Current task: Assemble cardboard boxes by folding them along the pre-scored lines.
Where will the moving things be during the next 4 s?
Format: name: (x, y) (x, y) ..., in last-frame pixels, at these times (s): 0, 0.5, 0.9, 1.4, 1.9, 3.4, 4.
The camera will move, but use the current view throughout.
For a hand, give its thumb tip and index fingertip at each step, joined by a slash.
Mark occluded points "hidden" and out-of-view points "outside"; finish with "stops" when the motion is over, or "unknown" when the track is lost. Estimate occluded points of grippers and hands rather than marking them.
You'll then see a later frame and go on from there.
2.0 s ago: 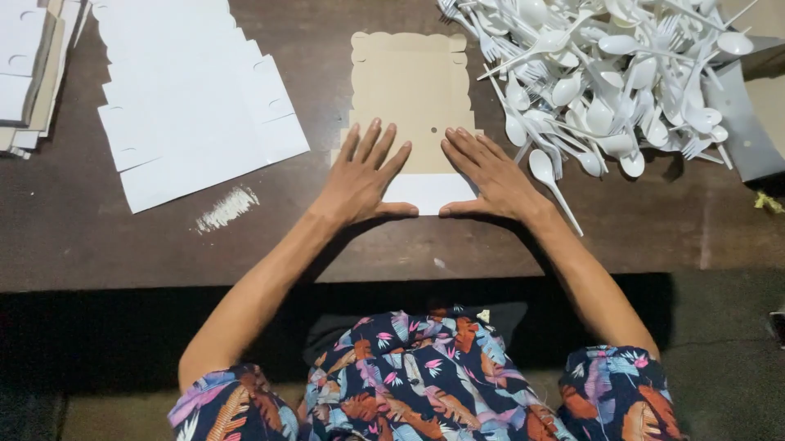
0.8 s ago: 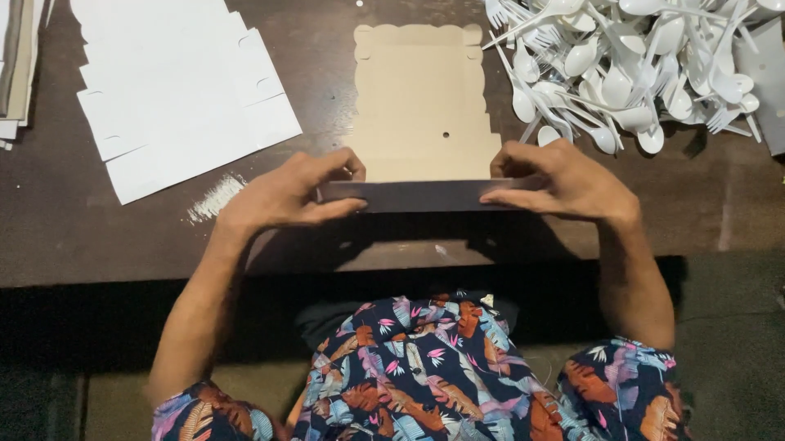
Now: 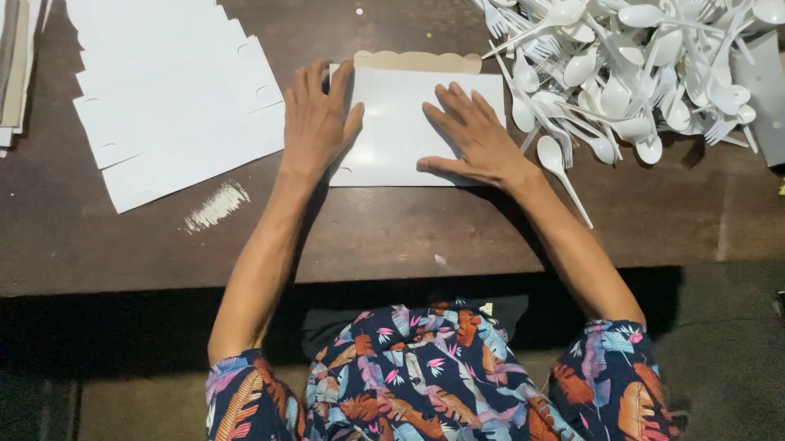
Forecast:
white and brown cardboard box blank: (416, 125) (421, 125) (420, 124) (420, 120) (423, 122) (423, 124) (431, 115)
left hand: (358, 104)/(347, 63) (414, 186)/(407, 104) (409, 183)/(400, 102) unknown
right hand: (423, 167)/(422, 103) (421, 182)/(425, 105) (419, 184)/(425, 104) (479, 179)/(491, 96) (431, 187)/(424, 122) (442, 116)/(456, 70) (454, 83)/(472, 54)

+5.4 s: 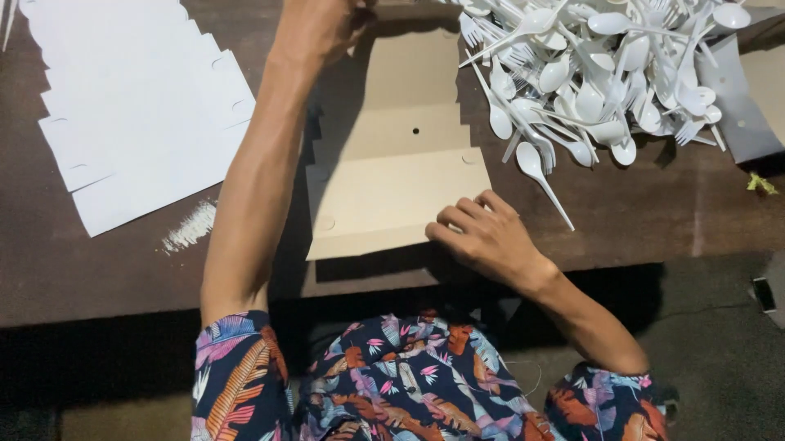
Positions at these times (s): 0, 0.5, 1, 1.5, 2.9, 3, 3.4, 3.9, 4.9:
left hand: (363, 33)/(364, 30) (371, 96)/(381, 92) (385, 225)/(384, 210) (392, 148)/(372, 101) (444, 179)/(426, 98) (419, 174)/(397, 97) (386, 186)/(355, 92) (377, 187)/(344, 88) (366, 164)/(325, 104)
right hand: (439, 222)/(435, 227) (410, 221)/(418, 192) (491, 194)/(476, 180) (389, 148)/(389, 105) (431, 127)/(437, 90) (431, 128)/(437, 90) (400, 130)/(398, 93) (425, 138)/(432, 92) (420, 139)/(432, 101)

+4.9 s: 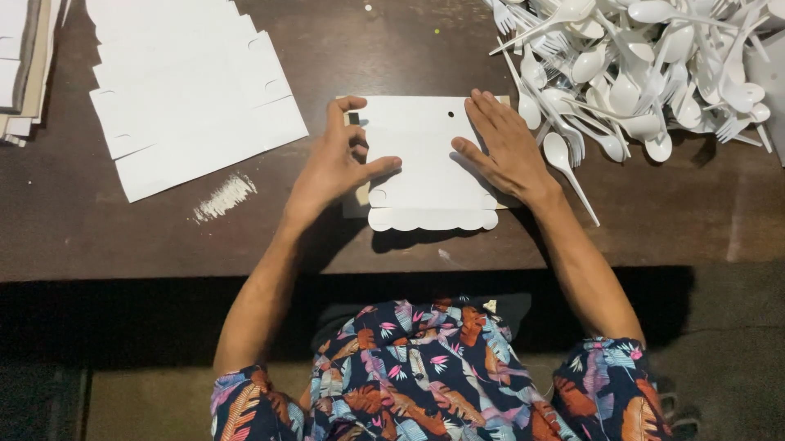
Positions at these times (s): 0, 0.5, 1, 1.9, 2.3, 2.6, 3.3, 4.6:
white and brown cardboard box blank: (429, 159) (424, 167) (423, 167) (424, 166) (425, 166) (427, 169) (421, 171) (430, 205)
left hand: (395, 167)/(358, 105) (398, 144)/(372, 82) (396, 137)/(391, 97) (400, 136)/(388, 91) (453, 138)/(457, 94) (439, 137)/(434, 91) (398, 165)/(394, 107) (423, 136)/(399, 89)
right hand: (450, 144)/(465, 105) (464, 126)/(471, 108) (445, 107)/(444, 84) (435, 135)/(443, 89) (451, 135)/(457, 93) (449, 134)/(459, 91) (443, 167)/(446, 108) (429, 119)/(441, 88)

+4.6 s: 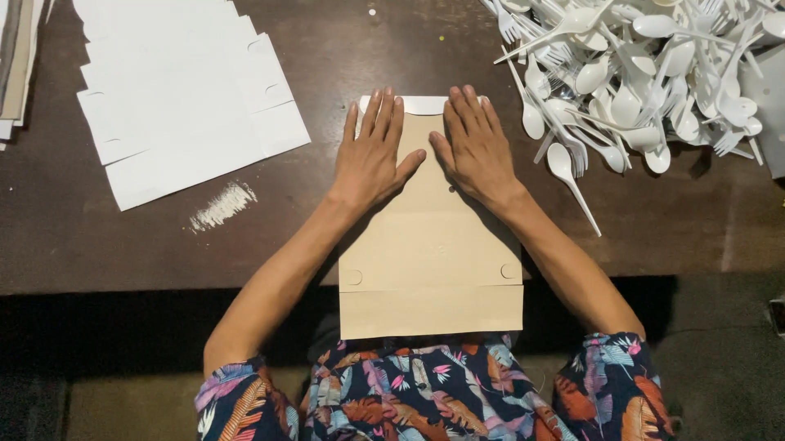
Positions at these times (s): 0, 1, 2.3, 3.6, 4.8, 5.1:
left hand: (424, 151)/(399, 103) (489, 164)/(465, 98) (408, 161)/(380, 92) (403, 122)/(366, 67) (385, 100)/(372, 59) (384, 70)/(349, 40)
right hand: (430, 134)/(441, 102) (449, 139)/(451, 100) (457, 117)/(463, 98) (416, 111)/(423, 93) (400, 113)/(395, 82) (399, 113)/(393, 82)

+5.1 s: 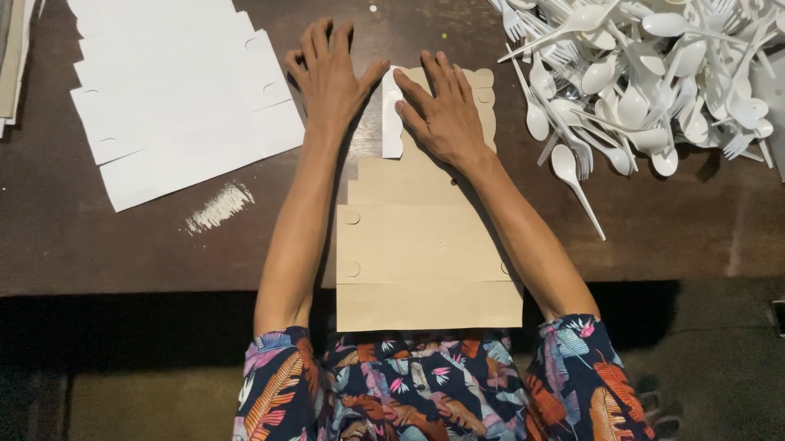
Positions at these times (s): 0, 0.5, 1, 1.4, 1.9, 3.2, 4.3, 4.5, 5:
white and brown cardboard box blank: (429, 205) (428, 201) (430, 204) (427, 199) (428, 200) (423, 201) (437, 186) stops
left hand: (385, 61)/(350, 29) (393, 148)/(355, 75) (388, 63)/(342, 17) (395, 125)/(355, 65) (389, 69)/(350, 28) (359, 289)/(323, 240) (383, 124)/(363, 131) (391, 108)/(370, 135) (373, 184)/(354, 172)
right hand: (400, 104)/(395, 73) (400, 103)/(395, 70) (401, 105)/(396, 71) (401, 100)/(396, 67) (401, 100)/(398, 66) (381, 136)/(385, 111) (398, 127)/(401, 116) (399, 126)/(399, 118) (397, 155)/(396, 132)

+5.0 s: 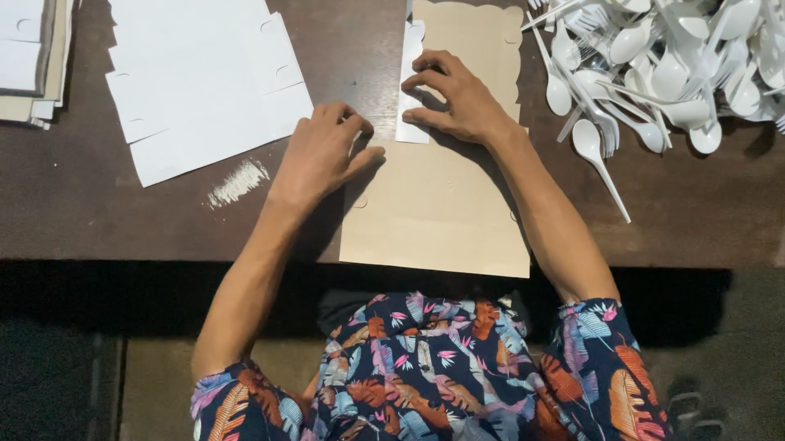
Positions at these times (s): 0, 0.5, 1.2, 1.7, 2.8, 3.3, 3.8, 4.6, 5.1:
white and brown cardboard box blank: (446, 147) (450, 151) (469, 132) (472, 142) (469, 130) (463, 126) stops
left hand: (381, 146)/(363, 135) (398, 124)/(395, 152) (420, 139)/(413, 103) (408, 79)/(395, 55) (421, 67)/(394, 22) (419, 182)/(397, 82) (414, 105)/(393, 48) (382, 261)/(375, 191) (416, 209)/(420, 169)
right hand: (406, 116)/(405, 93) (406, 122)/(403, 99) (417, 126)/(408, 78) (419, 145)/(414, 85) (418, 133)/(416, 70) (416, 132)/(413, 71) (419, 134)/(411, 76) (425, 140)/(412, 114) (421, 139)/(414, 119)

